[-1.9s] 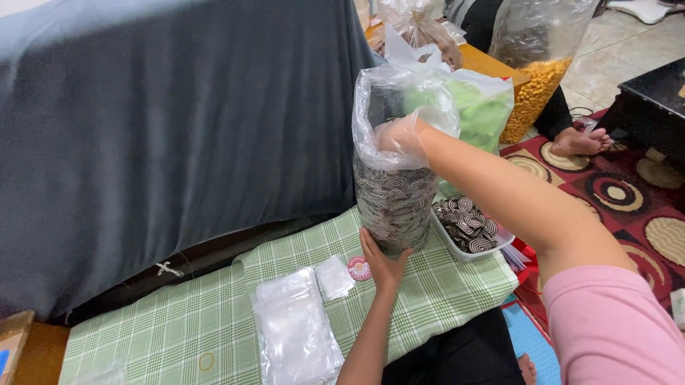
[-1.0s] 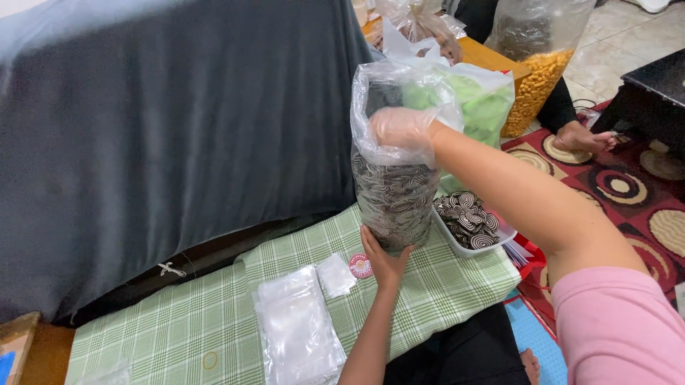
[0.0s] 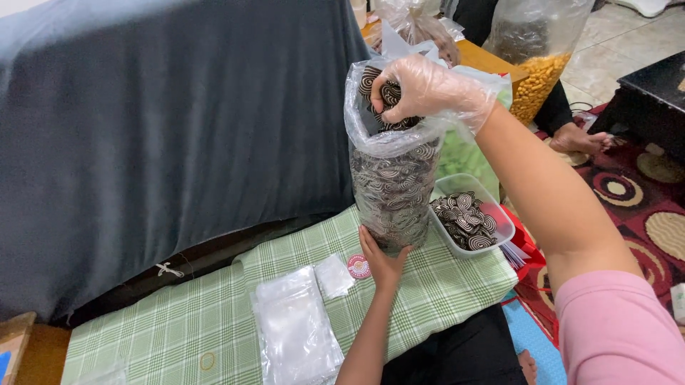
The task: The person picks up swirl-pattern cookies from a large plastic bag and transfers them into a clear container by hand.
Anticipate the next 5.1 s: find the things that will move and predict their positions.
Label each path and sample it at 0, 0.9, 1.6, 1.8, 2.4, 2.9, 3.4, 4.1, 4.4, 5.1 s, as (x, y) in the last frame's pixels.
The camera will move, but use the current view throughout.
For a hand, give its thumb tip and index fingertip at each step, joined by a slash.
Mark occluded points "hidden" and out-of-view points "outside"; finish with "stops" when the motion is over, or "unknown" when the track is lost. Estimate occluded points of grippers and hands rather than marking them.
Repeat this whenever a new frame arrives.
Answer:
handful of swirl cookies: (386, 96) (389, 88) (399, 71) (423, 59) (488, 168) (455, 214) hidden hidden hidden hidden
right hand: (389, 117)/(383, 115) (389, 105)/(384, 102) (394, 89)/(393, 84) (414, 76)/(416, 68) (484, 181)/(481, 173) (458, 227)/(445, 212) (466, 206)/(446, 194) (393, 120)/(402, 117) (406, 115)/(400, 119) (380, 152)/(388, 150)

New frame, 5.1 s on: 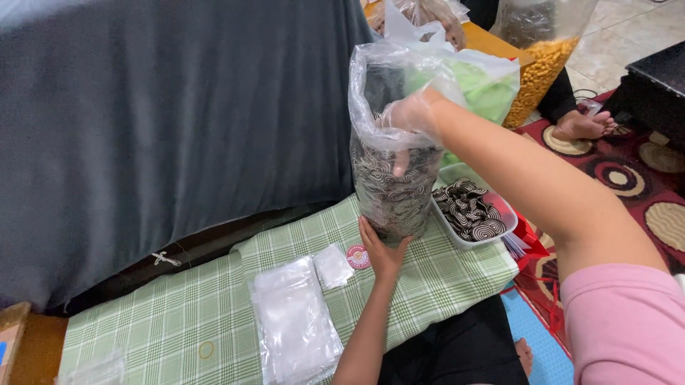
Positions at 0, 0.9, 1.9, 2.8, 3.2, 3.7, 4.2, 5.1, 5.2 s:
handful of swirl cookies: hidden hidden (391, 87) (390, 88) (396, 77) (402, 70) (476, 43) (451, 204) (450, 202)
right hand: (384, 138)/(392, 136) (394, 140)/(390, 141) (400, 105)/(372, 82) (398, 98)/(375, 94) (406, 90)/(382, 87) (410, 85)/(384, 78) (481, 66)/(467, 34) (448, 212)/(437, 190) (447, 208)/(434, 181)

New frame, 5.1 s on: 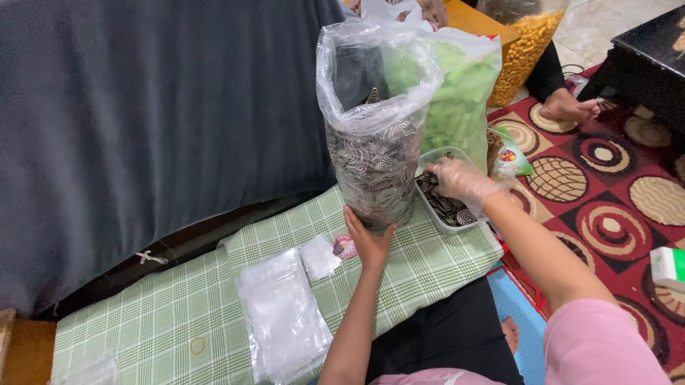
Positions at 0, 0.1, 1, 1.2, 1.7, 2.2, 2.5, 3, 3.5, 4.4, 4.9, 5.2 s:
left hand: (397, 223)/(346, 205) (397, 224)/(346, 206) (369, 240)/(343, 217) (346, 249)/(338, 232) (341, 254)/(338, 244) (423, 226)/(426, 219) (435, 212)/(439, 194) (389, 233)/(356, 219) (401, 227)/(361, 208) (401, 219)/(353, 203) stops
right hand: (436, 192)/(425, 171) (434, 188)/(420, 162) (441, 217)/(435, 210) (440, 217)/(434, 213) (478, 199)/(476, 187) (478, 208)/(477, 192) (480, 209)/(479, 194) (498, 127)/(505, 104) (380, 88)/(372, 79) (378, 137)/(354, 121) (376, 136)/(365, 127) (376, 136)/(373, 131)

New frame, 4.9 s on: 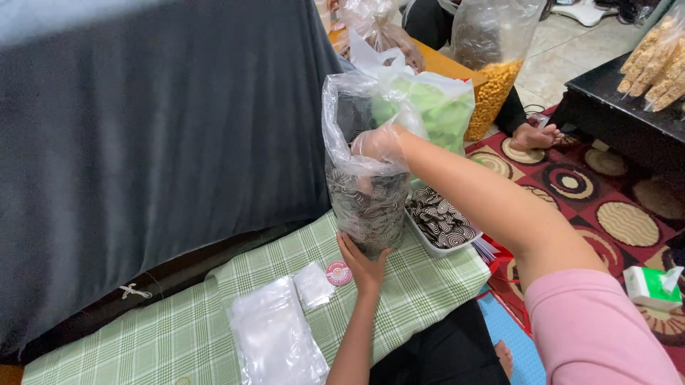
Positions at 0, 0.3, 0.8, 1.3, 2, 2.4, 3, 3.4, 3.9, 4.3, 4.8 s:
handful of swirl cookies: hidden hidden hidden (359, 125) (361, 120) (372, 101) (465, 120) (432, 210) (431, 215) hidden hidden
right hand: (366, 169)/(355, 161) (365, 169)/(362, 165) (355, 159)/(354, 160) (362, 138)/(341, 138) (360, 129)/(342, 131) (367, 111)/(345, 108) (461, 129)/(438, 123) (433, 222)/(417, 213) (436, 231)/(423, 221) (435, 242)/(423, 221) (428, 227)/(429, 204)

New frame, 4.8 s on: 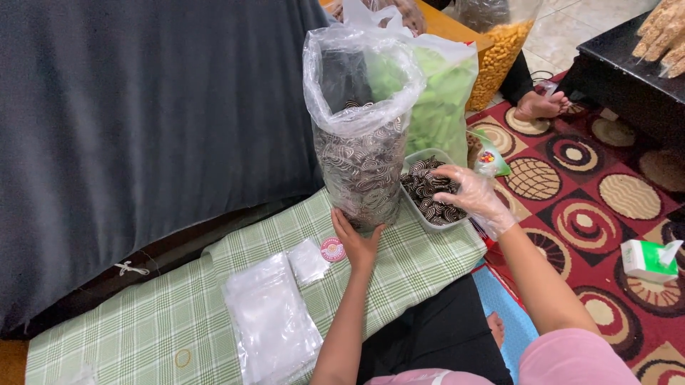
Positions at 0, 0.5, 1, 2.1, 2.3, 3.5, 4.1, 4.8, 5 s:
right hand: (429, 197)/(430, 172) (426, 193)/(423, 179) (406, 214)/(405, 190) (468, 73)/(444, 68) (367, 65)/(353, 67) (358, 143)/(356, 132) (362, 124)/(358, 116) (359, 84)/(340, 81) (356, 75)/(341, 71)

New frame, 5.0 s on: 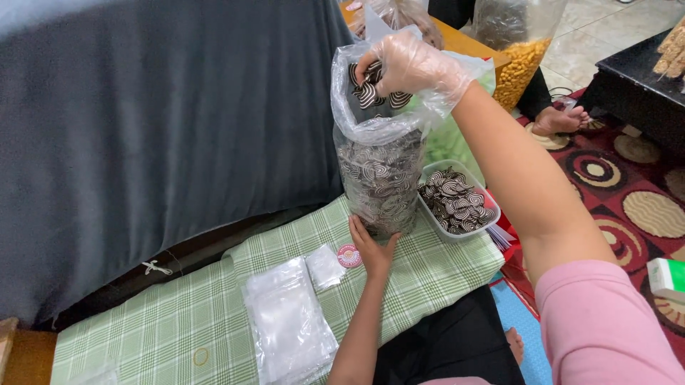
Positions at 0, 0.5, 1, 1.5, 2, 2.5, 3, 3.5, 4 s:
large clear plastic bag of swirl cookies: (380, 153) (379, 153) (379, 153) (379, 152) (377, 152) (377, 153) (376, 153) (372, 151) (362, 151)
clear plastic container: (457, 200) (457, 200) (457, 200) (457, 200) (457, 200) (457, 200) (448, 202) (445, 201) (436, 199)
handful of swirl cookies: (375, 87) (367, 84) (406, 46) (453, 161) (426, 185) hidden hidden hidden hidden
left hand: (400, 232)/(354, 215) (399, 232)/(352, 216) (399, 233)/(351, 216) (396, 234)/(349, 216) (395, 235)/(348, 217) (395, 236)/(348, 218) (394, 237)/(343, 219) (390, 239)/(343, 220) (384, 232)/(338, 221)
right hand: (378, 89)/(364, 85) (384, 88)/(366, 94) (421, 68)/(393, 59) (458, 173)/(444, 162) (430, 194)/(419, 187) (432, 195)/(424, 184) (470, 190)/(468, 176) (469, 194)/(457, 174) (462, 187)/(454, 173)

